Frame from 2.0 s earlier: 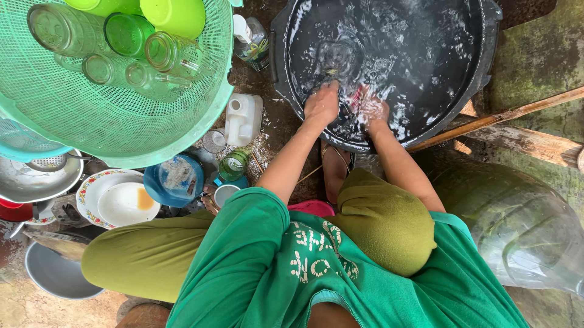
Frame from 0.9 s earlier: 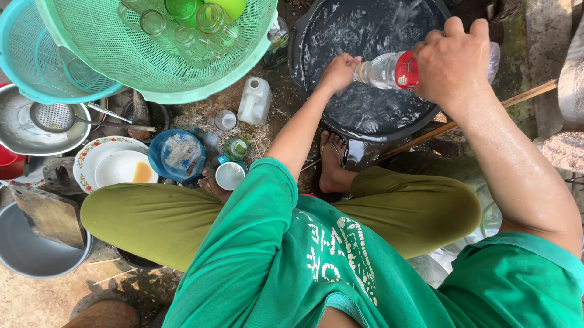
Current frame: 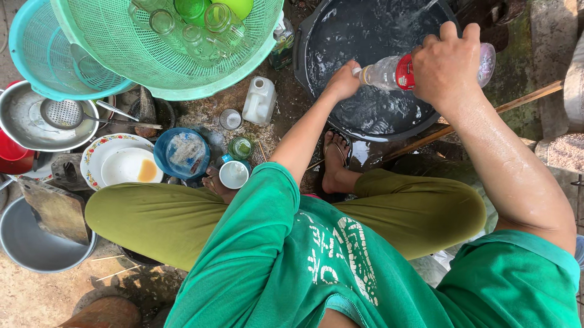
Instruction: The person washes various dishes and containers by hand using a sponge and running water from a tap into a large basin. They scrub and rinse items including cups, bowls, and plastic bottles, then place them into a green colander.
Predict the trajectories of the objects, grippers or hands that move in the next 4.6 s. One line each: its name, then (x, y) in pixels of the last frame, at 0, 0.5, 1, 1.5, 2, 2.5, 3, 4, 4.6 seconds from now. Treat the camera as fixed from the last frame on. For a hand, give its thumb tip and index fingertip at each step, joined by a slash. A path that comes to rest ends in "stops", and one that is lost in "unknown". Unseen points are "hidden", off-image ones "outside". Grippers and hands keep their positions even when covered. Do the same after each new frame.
clear plastic bottle with red label: (418, 71) (415, 71) outside (234, 30) (237, 46) stops
white bottle cap: (357, 71) (353, 73) (233, 39) (211, 55) (192, 69) stops
white plastic jug: (259, 100) (259, 100) (259, 100) (259, 100) (259, 100) (293, 94) (299, 97) (301, 100) (301, 116)
left hand: (363, 78)/(359, 68) (359, 80)/(351, 70) (239, 49)/(234, 37) (210, 68)/(208, 65) (270, 118)/(257, 96) (295, 110)/(299, 87) (307, 101)/(306, 96) (305, 111)/(309, 97) (289, 101)/(300, 83)
right hand: (429, 76)/(433, 64) (427, 82)/(434, 64) (303, 23)/outside (233, 45)/(213, 32) (320, 65)/(322, 62) (349, 81)/(339, 83) (354, 80)/(344, 84) (372, 77)/(365, 77) (309, 94)/(305, 79)

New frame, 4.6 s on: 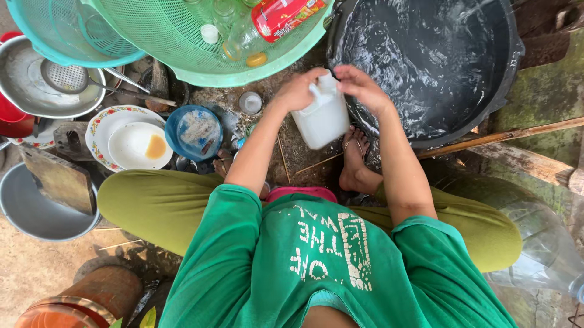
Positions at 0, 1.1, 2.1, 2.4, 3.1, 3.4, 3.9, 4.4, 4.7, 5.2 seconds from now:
white plastic jug: (320, 114) (396, 68) (288, 114) (230, 150) (161, 169) (152, 170) (149, 170) (208, 139) (274, 124) (280, 115)
small blue plastic bowl: (193, 132) (193, 132) (193, 132) (193, 132) (193, 132) (203, 139) (204, 144) (275, 125) (319, 126) (298, 155)
soapy blue and white sponge: (198, 128) (198, 128) (198, 128) (198, 128) hidden hidden hidden (280, 117) (323, 121) (292, 127)
left hand: (309, 95)/(324, 78) (370, 80)/(368, 55) (284, 122)/(260, 91) (205, 146)/(210, 138) (161, 173)/(130, 156) (157, 175)/(124, 158) (148, 171)/(110, 156) (206, 143)/(176, 110) (281, 132)/(248, 103) (277, 125)/(267, 113)
right hand: (336, 93)/(332, 75) (406, 78)/(414, 63) (309, 117)/(302, 82) (235, 119)/(242, 118) (208, 151)/(198, 136) (210, 147)/(197, 134) (213, 166)/(203, 160) (287, 157)/(275, 152) (320, 152)/(315, 138) (286, 132)/(289, 125)

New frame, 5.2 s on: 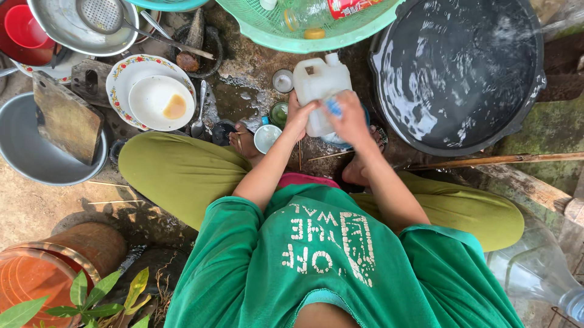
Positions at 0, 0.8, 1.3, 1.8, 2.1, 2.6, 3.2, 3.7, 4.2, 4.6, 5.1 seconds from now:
white plastic jug: (322, 94) (325, 107) (326, 116) (328, 120) (325, 112) (332, 118) (342, 126) (331, 106) (318, 93) (313, 94) (325, 97)
soapy blue and white sponge: (332, 108) (346, 82) (324, 112) (346, 76) (323, 114) (384, 73) (368, 80) (347, 92) (339, 99) (343, 118) (352, 100)
left hand: (317, 104)/(306, 90) (315, 117)/(312, 95) (319, 123)/(311, 97) (323, 130)/(316, 101) (318, 121)/(311, 94) (318, 113)/(319, 103) (340, 133)/(327, 104) (334, 122)/(316, 96) (323, 106)/(301, 83) (316, 105)/(293, 81) (324, 98)/(302, 80)
right hand: (329, 110)/(333, 104) (342, 84)/(348, 73) (321, 108)/(326, 94) (331, 83)/(339, 77) (320, 111)/(325, 96) (371, 70)/(366, 74) (362, 82)/(366, 83) (334, 93)/(338, 85) (333, 96)/(340, 91) (337, 126)/(344, 110) (353, 91)/(352, 93)

